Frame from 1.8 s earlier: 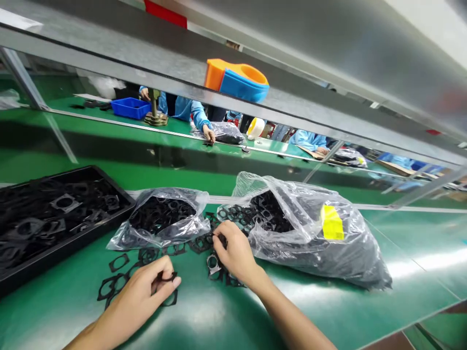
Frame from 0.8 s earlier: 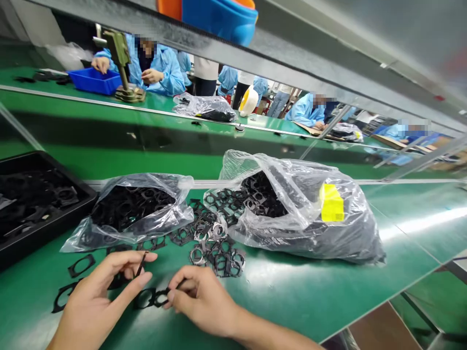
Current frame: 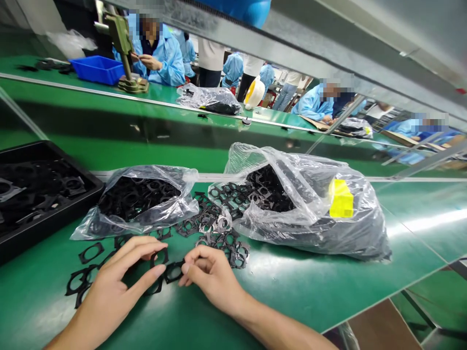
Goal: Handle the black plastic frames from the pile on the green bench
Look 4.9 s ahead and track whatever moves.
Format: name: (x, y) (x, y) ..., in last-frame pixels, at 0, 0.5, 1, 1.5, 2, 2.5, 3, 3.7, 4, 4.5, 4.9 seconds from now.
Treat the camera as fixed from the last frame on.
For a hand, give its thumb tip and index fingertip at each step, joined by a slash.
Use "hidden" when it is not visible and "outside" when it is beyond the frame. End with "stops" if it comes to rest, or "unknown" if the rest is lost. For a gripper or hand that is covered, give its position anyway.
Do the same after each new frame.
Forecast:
black plastic frame: (174, 271) (172, 260) (171, 262) (176, 265) (176, 265) (174, 267) (173, 269) (174, 270) (172, 263) (173, 260) (177, 267)
thin black plastic frame: (158, 259) (167, 261) (167, 263) (173, 266) (173, 265) (172, 267) (171, 269) (173, 269) (171, 263) (171, 261) (176, 268)
left hand: (162, 260)/(165, 246) (164, 264)/(170, 252) (164, 263)/(174, 253) (164, 268)/(177, 256) (166, 265)/(170, 254) (161, 265)/(165, 266) (168, 263)/(167, 266) (156, 267)/(175, 263) (159, 260)/(174, 254) (159, 263)/(168, 261) (159, 276)/(172, 272)
right hand: (177, 260)/(186, 265) (169, 255)/(179, 258) (169, 260)/(176, 264) (171, 262)/(179, 267) (177, 266)/(184, 272) (177, 268)/(182, 276) (178, 271)/(178, 279) (180, 257)/(187, 271) (181, 264)/(173, 254) (187, 254)/(171, 253) (185, 261)/(173, 258)

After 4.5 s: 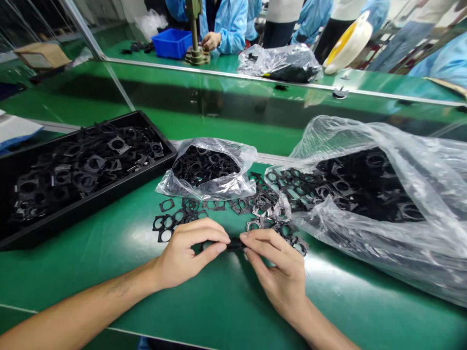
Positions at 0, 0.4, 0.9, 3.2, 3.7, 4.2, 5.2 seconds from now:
black plastic frame: (235, 244) (239, 253) (235, 259) hidden hidden (239, 254) (237, 250)
thin black plastic frame: (233, 244) (238, 253) (234, 259) hidden hidden (238, 254) (236, 250)
left hand: (223, 242)/(230, 243) (222, 254)/(235, 255) (219, 257)/(225, 255) unknown
right hand: (248, 243)/(234, 237) (245, 248)/(236, 242) (238, 261)/(235, 252) unknown

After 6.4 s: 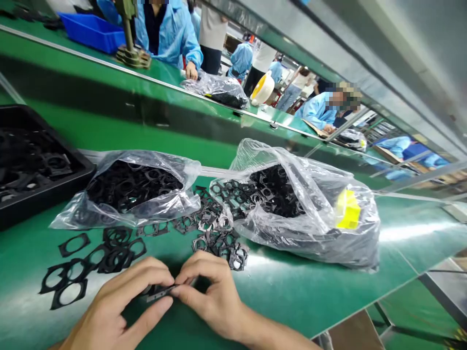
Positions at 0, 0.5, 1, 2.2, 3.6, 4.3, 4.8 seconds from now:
black plastic frame: (162, 292) (175, 286) (175, 281) (168, 275) (175, 259) (177, 262) (174, 259)
thin black plastic frame: (161, 291) (175, 286) (174, 281) (167, 276) (174, 259) (176, 262) (172, 259)
left hand: (166, 288)/(171, 287) (166, 278)/(166, 291) (165, 278)/(166, 285) (163, 281)/(169, 279) (171, 260)/(168, 258) (172, 261)/(167, 263) (163, 260)/(164, 261)
right hand: (164, 297)/(170, 289) (169, 287)/(168, 285) (168, 282)/(168, 280) (173, 272)/(167, 278) (178, 257)/(179, 262) (176, 259)/(187, 274) (176, 258)/(174, 264)

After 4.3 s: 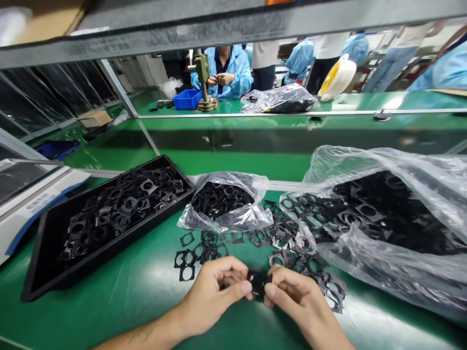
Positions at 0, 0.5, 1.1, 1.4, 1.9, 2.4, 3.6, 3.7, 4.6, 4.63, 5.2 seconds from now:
black plastic frame: (259, 284) (254, 280) (253, 287) (256, 286) (255, 288) (255, 288) (255, 289) (254, 289) (260, 301) (260, 300) (256, 291)
thin black plastic frame: (258, 284) (253, 280) (251, 286) (254, 286) (254, 288) (253, 288) (254, 289) (253, 289) (259, 300) (258, 300) (255, 291)
left hand: (254, 281)/(248, 282) (245, 279)/(246, 280) (245, 283)/(248, 288) (249, 283)/(246, 296) (254, 286)/(250, 296) (255, 284)/(246, 297) (251, 294)/(251, 287) (251, 292)/(249, 286) (255, 301)/(253, 296) (256, 302)/(255, 298) (252, 295)/(247, 280)
right hand: (260, 280)/(270, 301) (258, 280)/(254, 286) (252, 286)/(252, 298) (254, 283)/(264, 315) (253, 283)/(256, 303) (254, 284)/(260, 312) (253, 283)/(262, 314) (253, 284)/(262, 314) (258, 298)/(269, 322) (258, 300)/(268, 322) (259, 301)/(263, 312)

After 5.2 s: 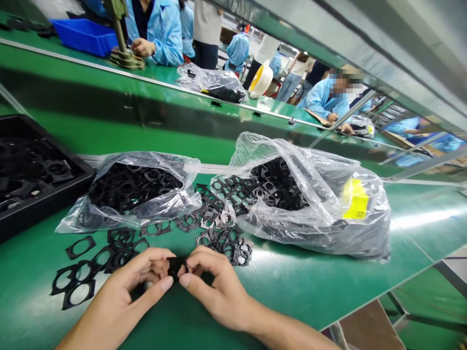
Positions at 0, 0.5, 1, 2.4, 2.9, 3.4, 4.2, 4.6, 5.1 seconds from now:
left hand: (173, 272)/(171, 258) (169, 262)/(167, 263) (170, 263)/(169, 263) (169, 265)/(168, 276) (169, 263)/(160, 281) (170, 272)/(170, 276) (170, 269)/(168, 268) (170, 262)/(167, 263) (166, 261)/(167, 256)
right hand: (176, 277)/(183, 284) (176, 261)/(178, 265) (176, 259)/(173, 271) (175, 259)/(172, 281) (175, 256)/(168, 276) (174, 258)/(171, 279) (174, 259)/(175, 261) (173, 263)/(175, 262) (174, 269)/(177, 270)

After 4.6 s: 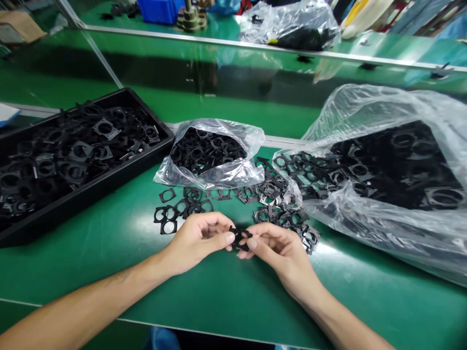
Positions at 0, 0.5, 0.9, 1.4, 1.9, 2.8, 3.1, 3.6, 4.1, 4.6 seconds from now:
black plastic frame: (241, 239) (242, 238) (240, 238) (240, 244) (237, 246) (243, 243) (243, 241) (240, 242) (78, 124) hidden
thin black plastic frame: (239, 239) (240, 237) (238, 238) (239, 244) (236, 246) (242, 243) (242, 241) (239, 242) (78, 124) hidden
left hand: (241, 235)/(235, 235) (235, 233)/(235, 228) (238, 242)/(233, 237) (230, 239)/(238, 243) (236, 239)/(236, 236) (231, 237)/(245, 240) (233, 236)/(242, 234) (234, 236)/(242, 234) (81, 116)/(82, 122) (176, 211)/(183, 207)
right hand: (246, 238)/(244, 237) (245, 243)/(247, 245) (242, 251)/(240, 249) (241, 245)/(241, 247) (243, 249)/(237, 249) (247, 233)/(242, 231) (246, 244)/(239, 239) (243, 246)/(242, 243) (275, 211)/(267, 208) (254, 198)/(252, 203)

